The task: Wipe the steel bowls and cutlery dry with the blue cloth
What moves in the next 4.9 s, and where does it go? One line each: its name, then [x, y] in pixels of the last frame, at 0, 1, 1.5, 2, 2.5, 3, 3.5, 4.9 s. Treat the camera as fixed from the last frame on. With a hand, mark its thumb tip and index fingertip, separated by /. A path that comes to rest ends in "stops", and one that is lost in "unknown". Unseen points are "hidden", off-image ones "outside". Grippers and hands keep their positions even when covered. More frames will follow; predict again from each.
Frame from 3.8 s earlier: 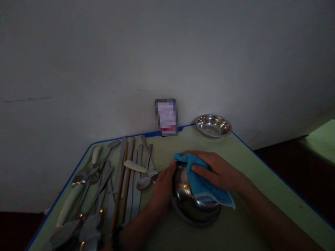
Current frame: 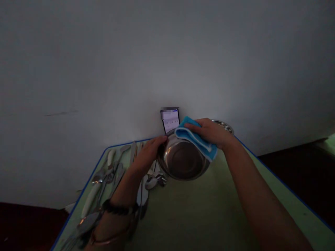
steel bowl: [183, 156] [172, 132] [175, 156] [173, 139] [174, 127] [181, 163] [172, 135] [166, 161]
blue cloth: [196, 138] [199, 125] [183, 131] [190, 124] [200, 118] [186, 139] [192, 118] [178, 135]
right hand: [186, 127]/[188, 137] [191, 113]/[186, 119] [176, 121]/[177, 128] [188, 109]/[185, 116] [197, 105]/[190, 108] [177, 127]/[177, 132] [191, 106]/[186, 109] [175, 125]/[177, 134]

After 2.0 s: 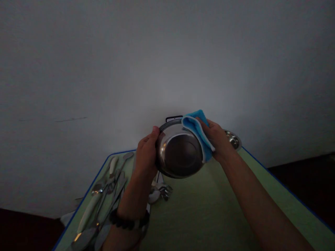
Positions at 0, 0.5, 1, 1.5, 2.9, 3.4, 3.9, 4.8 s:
steel bowl: [181, 149] [182, 136] [190, 175] [181, 144] [175, 172] [161, 128] [177, 152] [176, 157]
blue cloth: [200, 132] [211, 127] [198, 149] [203, 127] [189, 143] [193, 134] [206, 133] [199, 135]
left hand: [158, 126]/[163, 140] [155, 128]/[163, 133] [183, 139]/[188, 153] [155, 126]/[160, 142] [172, 137]/[175, 149] [125, 123]/[141, 125] [156, 125]/[160, 134] unknown
right hand: [197, 118]/[193, 125] [206, 114]/[199, 116] [186, 136]/[185, 141] [201, 114]/[194, 117] [184, 133]/[185, 142] [190, 131]/[177, 127] [195, 124]/[185, 128] unknown

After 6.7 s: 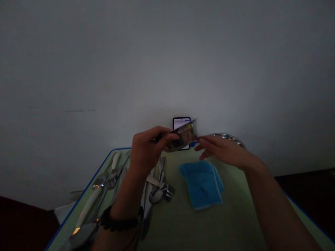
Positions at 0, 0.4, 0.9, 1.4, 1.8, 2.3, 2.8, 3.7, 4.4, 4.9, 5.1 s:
steel bowl: [179, 135] [202, 140] [230, 130] [228, 138] [226, 143] [228, 142] [231, 147] stops
white-handled fork: [159, 185] [159, 185] [159, 185] [159, 185] [159, 185] [159, 185] [159, 185] [155, 187] [155, 182] [127, 192] [123, 216]
left hand: [176, 134]/[174, 136] [197, 160]/[197, 156] [192, 159]/[191, 155] [192, 161]/[190, 159] [190, 163]/[188, 160] [189, 163]/[187, 161] [190, 159]/[186, 163] [146, 184]/[157, 176] [147, 179]/[154, 177] [139, 177]/[136, 170] [155, 171]/[152, 168]
right hand: [198, 142]/[193, 146] [213, 138]/[210, 141] [241, 131]/[244, 133] unknown

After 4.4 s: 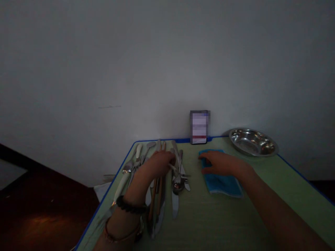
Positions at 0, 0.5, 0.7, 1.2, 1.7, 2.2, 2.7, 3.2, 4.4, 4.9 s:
blue cloth: [220, 176] [220, 176] [220, 176] [220, 176] [220, 176] [221, 144] [215, 149] [224, 152] [199, 180] [225, 136]
white-handled fork: [175, 171] [151, 177] [154, 178] stops
steel spoon: [179, 176] [179, 176] [179, 176] [180, 174] [180, 165] [186, 145] [185, 154] [195, 162] [190, 149] [189, 148]
left hand: [167, 168]/[173, 166] [160, 165]/[157, 159] [175, 161]/[171, 159] [182, 166]/[179, 165] [184, 154]/[180, 162] [186, 142]/[186, 145] [186, 144]/[203, 157] [198, 168]/[196, 158] [198, 165]/[194, 168] [192, 153]/[192, 161]
right hand: [204, 171]/[199, 159] [204, 171]/[199, 159] [203, 171]/[199, 159] [211, 164]/[206, 152] [211, 163]/[208, 155] [215, 134]/[217, 129] [209, 140]/[209, 135] [225, 126]/[222, 119] [216, 160]/[209, 150] [227, 123]/[233, 129]

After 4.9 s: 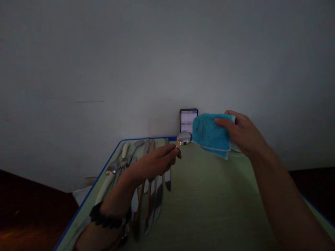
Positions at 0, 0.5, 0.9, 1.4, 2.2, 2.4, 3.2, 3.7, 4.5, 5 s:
blue cloth: [212, 134] [191, 145] [201, 144] [196, 141] [190, 162] [198, 164] [196, 150] [191, 146] [201, 167] [205, 184]
steel spoon: [176, 146] [176, 151] [182, 145] [182, 141] [170, 131] [173, 132] [181, 140] [187, 146] [195, 159] [201, 178]
left hand: [181, 151]/[180, 160] [180, 150]/[176, 161] [186, 150]/[184, 157] [183, 145]/[181, 158] [175, 144]/[175, 149] [179, 145]/[174, 153] [179, 150]/[180, 159] [187, 149]/[187, 161] [197, 164]/[200, 174] [202, 184]/[204, 190]
right hand: [214, 121]/[220, 127] [193, 153]/[182, 138] [194, 135]/[191, 130] [207, 129]/[199, 122] [202, 159]/[192, 146] [200, 160]/[201, 164] [207, 121]/[187, 130] [189, 129]/[198, 141] [198, 141]/[198, 147] [207, 152]/[203, 161]

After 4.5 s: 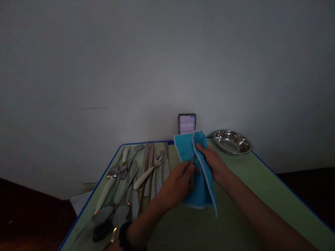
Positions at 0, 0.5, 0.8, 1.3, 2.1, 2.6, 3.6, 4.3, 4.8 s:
blue cloth: [198, 169] [202, 185] [202, 185] [200, 184] [200, 181] [200, 184] [204, 192] [202, 192] [201, 182]
steel spoon: [193, 161] [198, 180] [196, 179] [196, 179] [198, 182] [198, 180] [195, 175] [196, 178] [200, 182]
left hand: [194, 166]/[197, 175] [199, 185]/[201, 191] [197, 186]/[199, 193] [195, 185]/[197, 193] [200, 193]/[201, 203] [200, 193]/[200, 202] [194, 186]/[196, 199] [197, 191]/[192, 206] [200, 201]/[192, 213]
right hand: [195, 144]/[195, 150] [203, 155]/[200, 163] [200, 159]/[197, 161] [203, 157]/[204, 169] [204, 154]/[200, 164] [202, 157]/[201, 166] [196, 167]/[196, 171] [198, 163]/[198, 168] [204, 156]/[201, 160]

